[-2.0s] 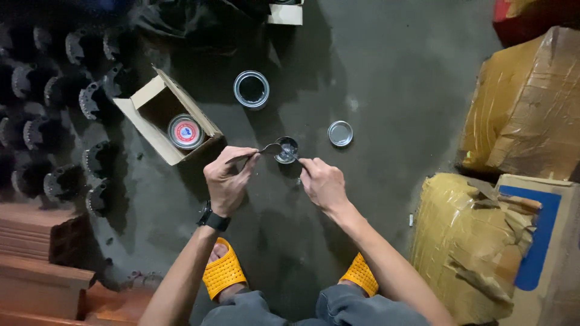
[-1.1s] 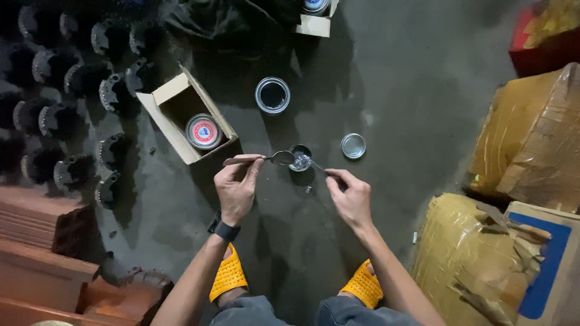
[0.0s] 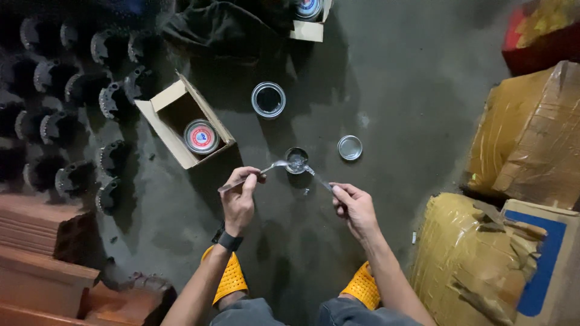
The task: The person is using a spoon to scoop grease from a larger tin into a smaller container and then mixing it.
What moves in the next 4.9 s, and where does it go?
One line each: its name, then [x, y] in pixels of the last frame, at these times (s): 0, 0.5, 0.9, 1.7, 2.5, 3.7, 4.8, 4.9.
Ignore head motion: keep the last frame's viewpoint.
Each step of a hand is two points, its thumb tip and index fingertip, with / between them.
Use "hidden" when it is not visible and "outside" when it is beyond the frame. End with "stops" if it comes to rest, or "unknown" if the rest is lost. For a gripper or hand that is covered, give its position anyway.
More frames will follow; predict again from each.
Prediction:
metal spoon: [258, 173] [257, 176] [259, 177] [262, 176] [262, 175] [271, 170] [270, 165] [270, 165]
flat metal mixing strip: [322, 182] [322, 186] [319, 185] [317, 176] [314, 176] [324, 167] [320, 168] [300, 187]
left hand: [252, 176]/[258, 172] [238, 183]/[247, 175] [238, 185]/[249, 178] [242, 186]/[251, 176] [244, 184]/[253, 175] [250, 176]/[261, 168] stops
right hand: [337, 190]/[330, 186] [327, 196]/[325, 192] [322, 191]/[322, 183] [323, 185]/[321, 178] [320, 187]/[319, 179] [328, 180]/[326, 174] [325, 182]/[323, 176] [316, 190]/[313, 183]

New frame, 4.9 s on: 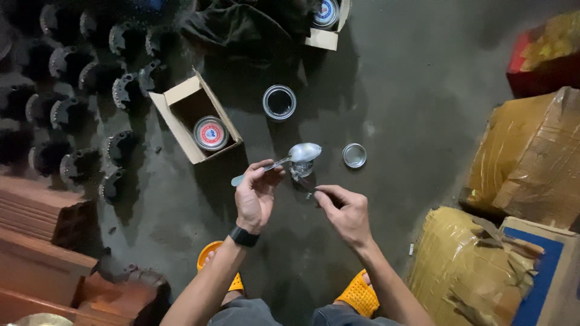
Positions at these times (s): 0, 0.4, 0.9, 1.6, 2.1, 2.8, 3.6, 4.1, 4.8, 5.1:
metal spoon: [279, 162] [280, 164] [292, 159] [290, 132] [289, 127] [288, 125] [292, 129] [284, 133] stops
flat metal mixing strip: [308, 186] [333, 172] [374, 167] [336, 166] [343, 169] [320, 194] [353, 175] [356, 164] [323, 195] [356, 182]
left hand: [258, 170]/[268, 162] [258, 171]/[270, 164] [261, 142]/[282, 150] [280, 98]/[289, 120] [271, 93]/[283, 114] [267, 94]/[282, 114] [273, 98]/[286, 119] [257, 113]/[275, 124] [255, 116]/[275, 126] [257, 125]/[273, 128]
right hand: [324, 190]/[321, 183] [338, 183]/[335, 176] [382, 179]/[379, 172] [346, 174]/[344, 169] [352, 177]/[351, 172] [333, 196]/[334, 191] [364, 180]/[363, 176] [363, 171]/[362, 168] [336, 199]/[334, 194] [364, 190]/[361, 185]

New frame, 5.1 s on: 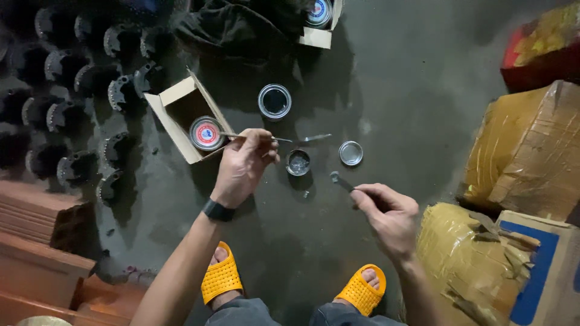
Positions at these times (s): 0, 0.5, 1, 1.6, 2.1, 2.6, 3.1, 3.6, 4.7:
metal spoon: [278, 139] [272, 158] [261, 148] [266, 165] [264, 164] [262, 165] [261, 166] [261, 166] [277, 164]
flat metal mixing strip: [349, 187] [352, 175] [333, 180] [304, 168] [310, 164] [310, 169] [313, 169] [313, 169] [317, 175]
left hand: [251, 133]/[266, 136] [249, 152]/[264, 151] [245, 148]/[258, 144] [263, 172]/[269, 166] [256, 171]/[263, 165] [253, 171]/[262, 166] [253, 169]/[261, 163] [251, 170]/[260, 164] [266, 168]/[277, 164]
right hand: [356, 196]/[354, 190] [359, 183]/[358, 178] [338, 189]/[336, 184] [312, 175]/[307, 169] [315, 172]/[314, 166] [317, 177]/[317, 171] [323, 175]/[321, 168] [321, 178]/[320, 171] [328, 178]/[325, 168]

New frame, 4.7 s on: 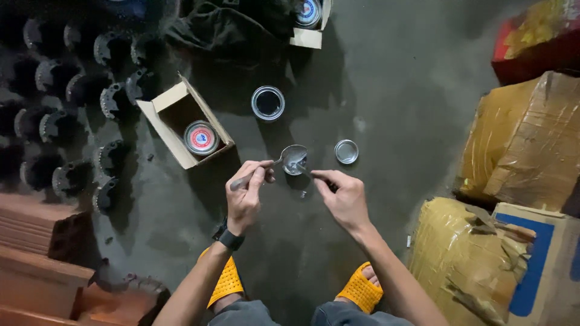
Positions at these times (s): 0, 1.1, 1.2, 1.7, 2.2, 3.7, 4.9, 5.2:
metal spoon: [271, 165] [300, 142] [302, 140] [300, 135] [300, 136] [299, 140] stops
flat metal mixing strip: [312, 175] [345, 181] [346, 185] [350, 186] [333, 185] [340, 176] [339, 184] [336, 182]
left hand: [260, 169]/[271, 164] [302, 118]/[301, 140] [305, 114]/[302, 138] stops
right hand: [322, 178]/[319, 167] [333, 180]/[328, 169] [331, 191]/[326, 180] [336, 194]/[330, 184] [335, 187]/[334, 177] [331, 179]/[329, 172] [333, 189]/[322, 180] [329, 186]/[321, 175]

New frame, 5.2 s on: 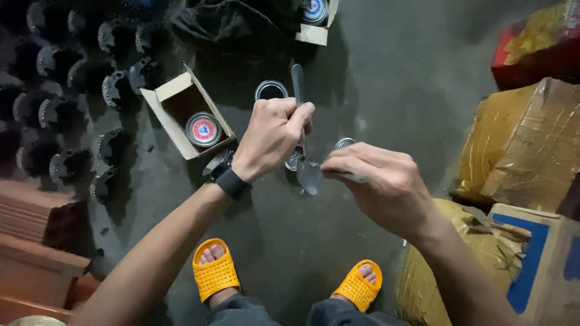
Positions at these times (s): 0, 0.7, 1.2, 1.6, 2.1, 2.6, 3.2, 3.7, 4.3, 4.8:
metal spoon: [303, 134] [304, 136] [291, 130] [269, 136] [278, 152] [283, 157] [268, 158] [268, 158] [272, 164] [275, 166]
flat metal mixing strip: [341, 174] [335, 163] [341, 187] [379, 145] [337, 152] [312, 169] [333, 169] [298, 191] [334, 157] [340, 161]
left hand: [309, 105]/[305, 129] [308, 109]/[305, 133] [293, 102]/[290, 124] [253, 130]/[265, 131] [266, 163]/[273, 152] [275, 175]/[278, 160] [240, 164]/[253, 158] [243, 164]/[255, 159] [249, 173]/[259, 164] [259, 177]/[268, 169]
right hand: [333, 178]/[326, 166] [331, 167]/[329, 159] [346, 191]/[345, 182] [377, 180]/[369, 156] [340, 170]/[341, 163] [322, 179]/[316, 175] [342, 179]/[338, 181] [314, 197]/[313, 195] [337, 169]/[332, 172] [347, 174]/[344, 176]

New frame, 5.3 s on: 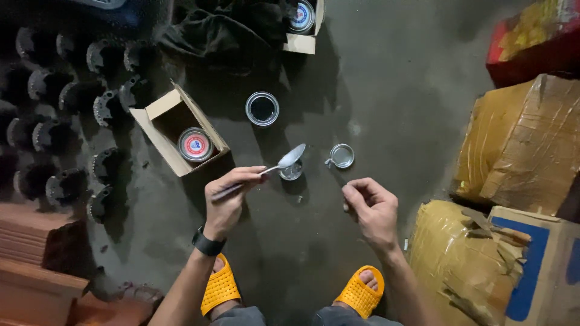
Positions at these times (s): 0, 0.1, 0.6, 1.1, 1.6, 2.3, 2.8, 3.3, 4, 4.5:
metal spoon: [264, 173] [266, 177] [270, 181] [243, 168] [237, 170] [234, 127] [245, 131] [250, 130] [155, 116] [122, 119]
flat metal mixing strip: [339, 178] [338, 180] [345, 172] [291, 167] [300, 161] [314, 151] stops
small metal mixing cup: [291, 168] [291, 168] [291, 168] [288, 166] [303, 132] stops
round tin lid with blue label: [342, 156] [342, 156] [342, 156] [342, 156] [342, 156] [358, 118] [262, 116] [265, 117] hidden hidden
blue-labelled tin: [262, 109] [262, 109] [262, 109] [262, 109] [262, 109] [262, 109] [257, 115] [256, 115] [184, 117] [148, 115]
left hand: [254, 183]/[260, 175] [253, 186]/[264, 182] [263, 196]/[272, 185] [240, 175]/[243, 166] [231, 174]/[237, 164] [245, 128]/[253, 129] [261, 124]/[259, 129] [265, 126]/[258, 131] [193, 108]/[191, 106] [189, 96]/[182, 94]
right hand: [345, 191]/[343, 191] [348, 190]/[345, 191] [353, 179]/[350, 181] [298, 178]/[298, 176] [300, 135]/[308, 108] [351, 130]/[364, 108] [272, 137]/[274, 114] [269, 126]/[274, 112] [259, 145]/[250, 91] [201, 134]/[182, 109]

